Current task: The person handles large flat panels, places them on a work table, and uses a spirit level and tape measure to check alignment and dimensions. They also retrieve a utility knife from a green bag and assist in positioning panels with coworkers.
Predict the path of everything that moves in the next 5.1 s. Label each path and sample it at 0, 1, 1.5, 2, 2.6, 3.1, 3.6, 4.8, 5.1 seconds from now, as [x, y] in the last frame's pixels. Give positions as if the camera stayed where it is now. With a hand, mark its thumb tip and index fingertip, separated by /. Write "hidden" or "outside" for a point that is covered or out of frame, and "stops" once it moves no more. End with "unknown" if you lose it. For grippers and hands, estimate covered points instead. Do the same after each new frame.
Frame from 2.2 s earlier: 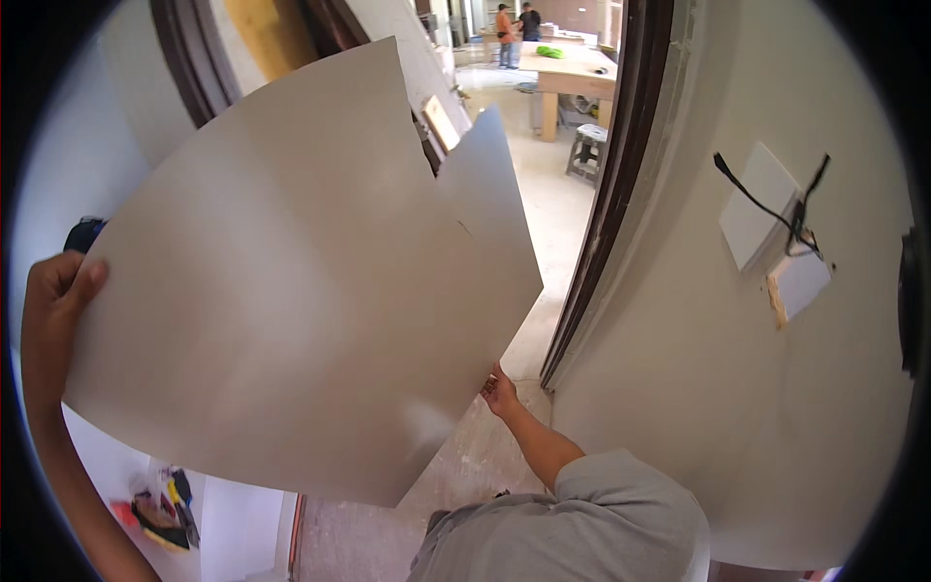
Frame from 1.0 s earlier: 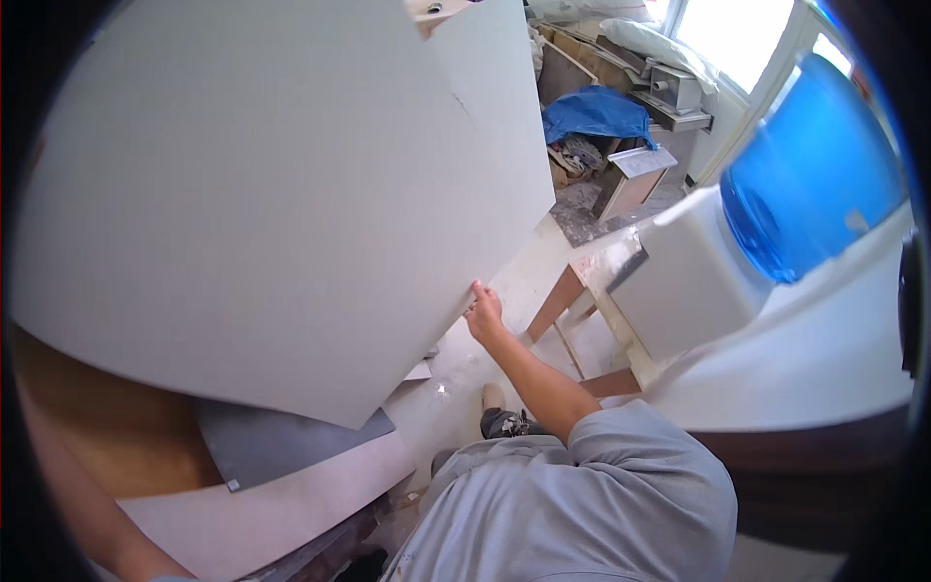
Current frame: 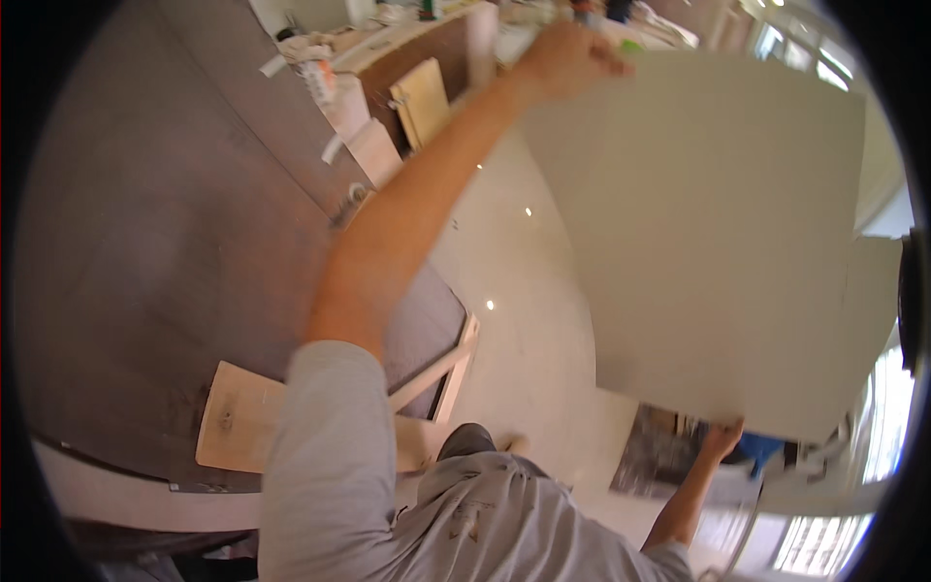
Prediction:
notched cream laminate panel: [720, 240] [577, 89] [521, 40] [547, 28] [558, 13] [593, 20] [624, 31] [620, 38] [618, 35]
left hand: [630, 79]/[603, 70] [488, 47]/[478, 53] [429, 26]/[425, 31] [476, 7]/[473, 10] outside outside outside [583, 24]/[580, 28] [590, 33]/[591, 36]
right hand: [741, 419]/[740, 408] [687, 155]/[690, 155] [590, 64]/[592, 65] [604, 55]/[607, 57] [596, 37]/[599, 38] [613, 48]/[615, 51] [623, 55]/[625, 58] [583, 24]/[583, 26] [590, 31]/[592, 33]

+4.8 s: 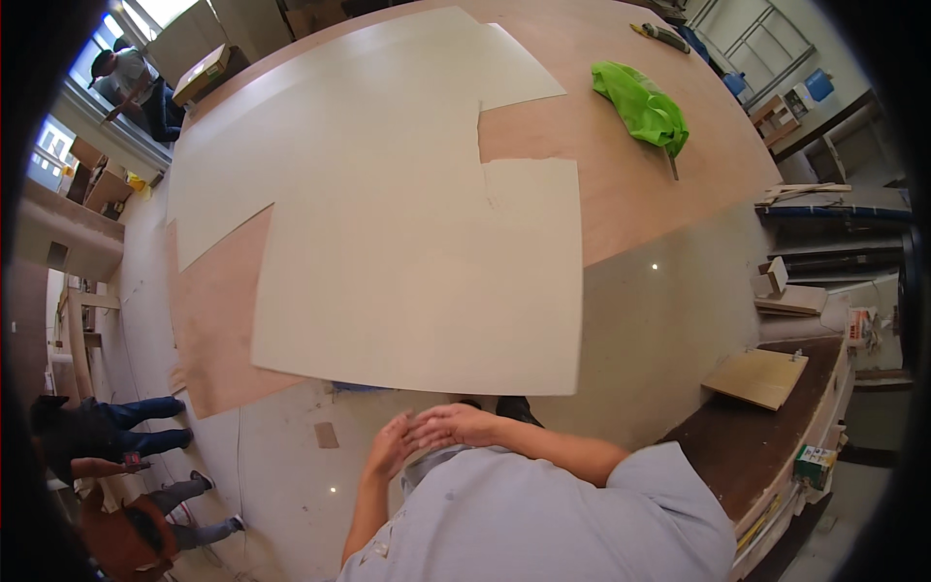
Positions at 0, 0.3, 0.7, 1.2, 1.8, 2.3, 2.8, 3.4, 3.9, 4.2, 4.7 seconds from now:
notched cream laminate panel: [404, 240] [389, 257] [399, 235] [414, 228] stops
yellow spirit level: [704, 574] [704, 574] [704, 574] [704, 574] [704, 574] [704, 574] [704, 574] [704, 568] [768, 500] [801, 409] [712, 306]
left hand: [415, 424]/[426, 425] [412, 380]/[414, 373] [342, 358]/[346, 357] [301, 315]/[294, 312] [323, 325]/[306, 326] [692, 394]/[692, 374] [676, 368]/[670, 363] [659, 339]/[657, 332] [712, 408]/[710, 401] [739, 435]/[739, 425] [579, 354]/[575, 349]
right hand: [436, 419]/[426, 419] [552, 320]/[554, 310] [481, 385]/[476, 387] [550, 402]/[552, 397] [592, 409]/[590, 403] [679, 373]/[658, 367] [766, 413]/[760, 407] [699, 561]/[706, 568] [750, 530]/[756, 524] [792, 449]/[786, 442] [731, 323]/[715, 323]

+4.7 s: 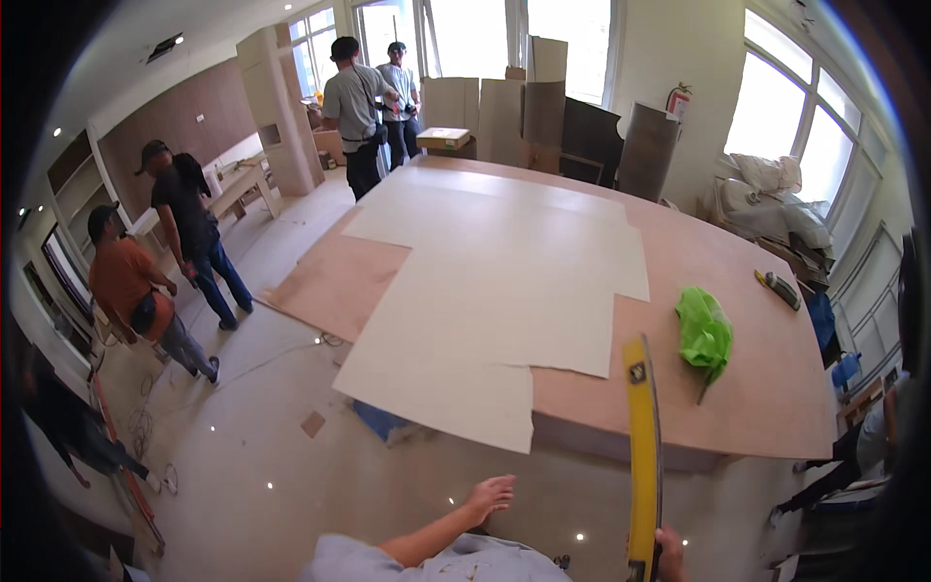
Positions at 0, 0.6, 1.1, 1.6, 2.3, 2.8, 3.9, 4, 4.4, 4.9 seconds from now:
notched cream laminate panel: [477, 320] [466, 329] [458, 348] [464, 334] stops
yellow spirit level: [644, 502] [590, 383] [503, 347] [471, 333] [458, 336] [451, 334] [453, 333] [452, 332] [451, 337] [451, 329]
left hand: [513, 483]/[517, 483] [409, 428]/[415, 429] [395, 440]/[404, 441] [427, 389]/[421, 376] [455, 335]/[462, 330] [462, 359]/[447, 337] [471, 366]/[463, 354] [471, 367]/[463, 355] [474, 373]/[464, 359] [419, 390]/[395, 375]
right hand: [658, 533]/[644, 528] [580, 359]/[568, 358] [481, 315]/[478, 318] [472, 309]/[471, 297] [577, 424]/[582, 393] [575, 418]/[580, 388] [575, 425]/[577, 395] [574, 425]/[577, 396] [569, 424]/[575, 395] [563, 424]/[569, 389]

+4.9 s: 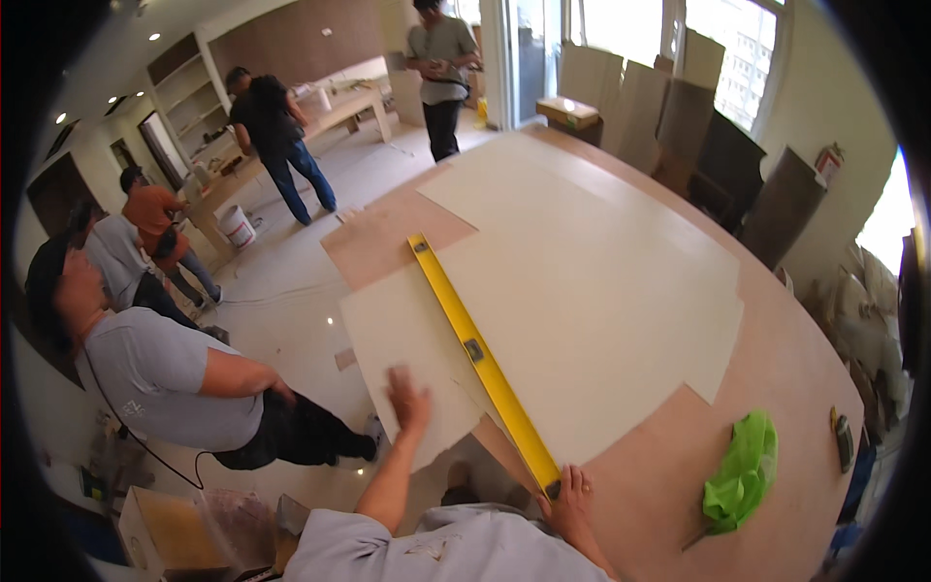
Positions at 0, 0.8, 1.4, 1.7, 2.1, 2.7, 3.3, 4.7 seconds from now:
notched cream laminate panel: [502, 342] [494, 359] [494, 351] stops
yellow spirit level: [474, 351] [465, 361] [453, 373] stops
green tote bag: [740, 471] [740, 471] [740, 471] [747, 468] [753, 469] [763, 478] stops
left hand: [426, 391]/[405, 368] [382, 425]/[383, 422] [350, 424]/[337, 418] [456, 422]/[448, 402] [706, 513]/[716, 489] [763, 481]/[765, 466] [760, 439]/[762, 425] [752, 462]/[758, 449]
right hand: [541, 498]/[568, 468] [549, 496]/[571, 468] [620, 506]/[642, 490] [709, 516]/[721, 507] [733, 507]/[734, 502] [785, 479]/[787, 474] [782, 485]/[789, 460] [751, 454]/[748, 442]

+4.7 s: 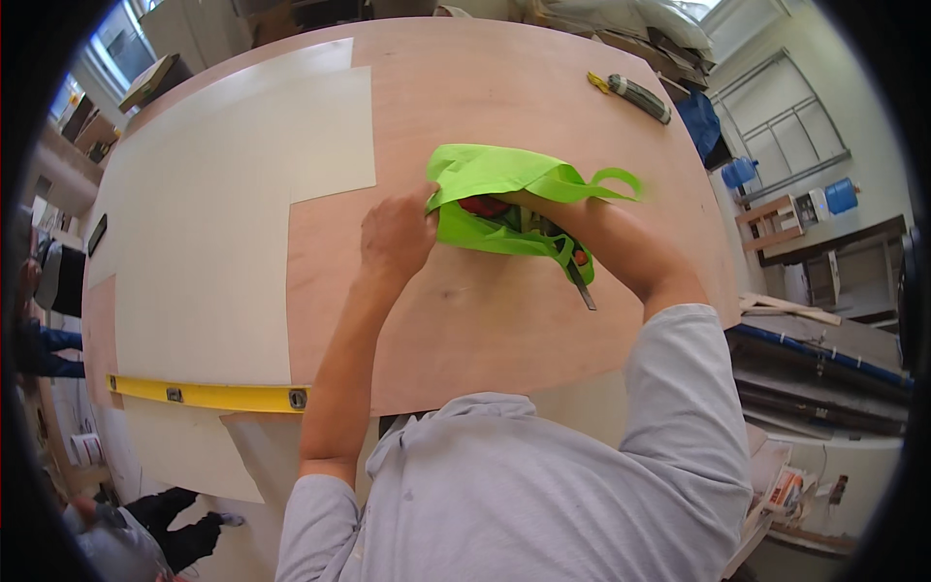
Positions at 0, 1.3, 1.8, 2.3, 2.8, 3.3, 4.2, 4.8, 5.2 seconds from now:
green tote bag: [506, 201] [524, 195] [503, 199] [494, 222] [494, 215] [494, 221] [489, 231] [488, 240] [473, 264]
white plastic bag: hidden hidden hidden hidden hidden hidden hidden [512, 330] [593, 244]
left hand: [434, 208]/[434, 187] [465, 166]/[466, 147] [459, 197]/[459, 176] [499, 250]/[499, 223] [481, 253]/[467, 237] [485, 257]/[471, 243] [469, 246]/[461, 219] [446, 240]/[450, 216] [404, 343]/[417, 310]
right hand: [472, 186]/[458, 177] [503, 176]/[491, 155] [505, 194]/[495, 173] [550, 224]/[542, 202] [546, 213]/[538, 191] [543, 216]/[535, 193] [546, 265]/[535, 237] [536, 339]/[524, 324] [575, 270]/[571, 248]

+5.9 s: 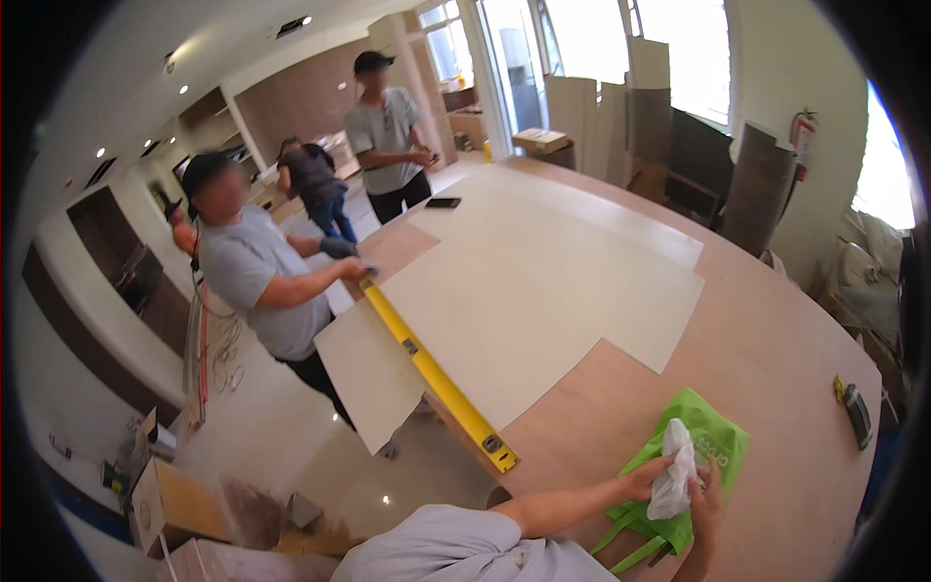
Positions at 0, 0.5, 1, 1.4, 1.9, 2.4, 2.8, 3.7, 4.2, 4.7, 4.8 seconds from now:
white plastic bag: [673, 470] [692, 451] [686, 458] [686, 460] [675, 440] [647, 444] [656, 447] [686, 495] [677, 495] [660, 502] [659, 496]
left hand: [677, 450]/[691, 455] [686, 435]/[703, 442] [674, 424]/[698, 440] [679, 425]/[694, 435] [655, 397]/[682, 407] [662, 418]/[680, 414] [669, 432]/[684, 434] [700, 473]/[706, 469] [684, 477]/[692, 457] [676, 474]/[675, 468] [676, 465]/[674, 460]
right hand: [686, 483]/[703, 457] [674, 500]/[692, 485] [666, 502]/[671, 494] [695, 494]/[698, 493] [740, 494]/[739, 485] [647, 493]/[650, 481] [698, 481]/[698, 473] [693, 484]/[698, 473] [703, 485]/[711, 471] [680, 496]/[689, 489] [671, 504]/[679, 494]

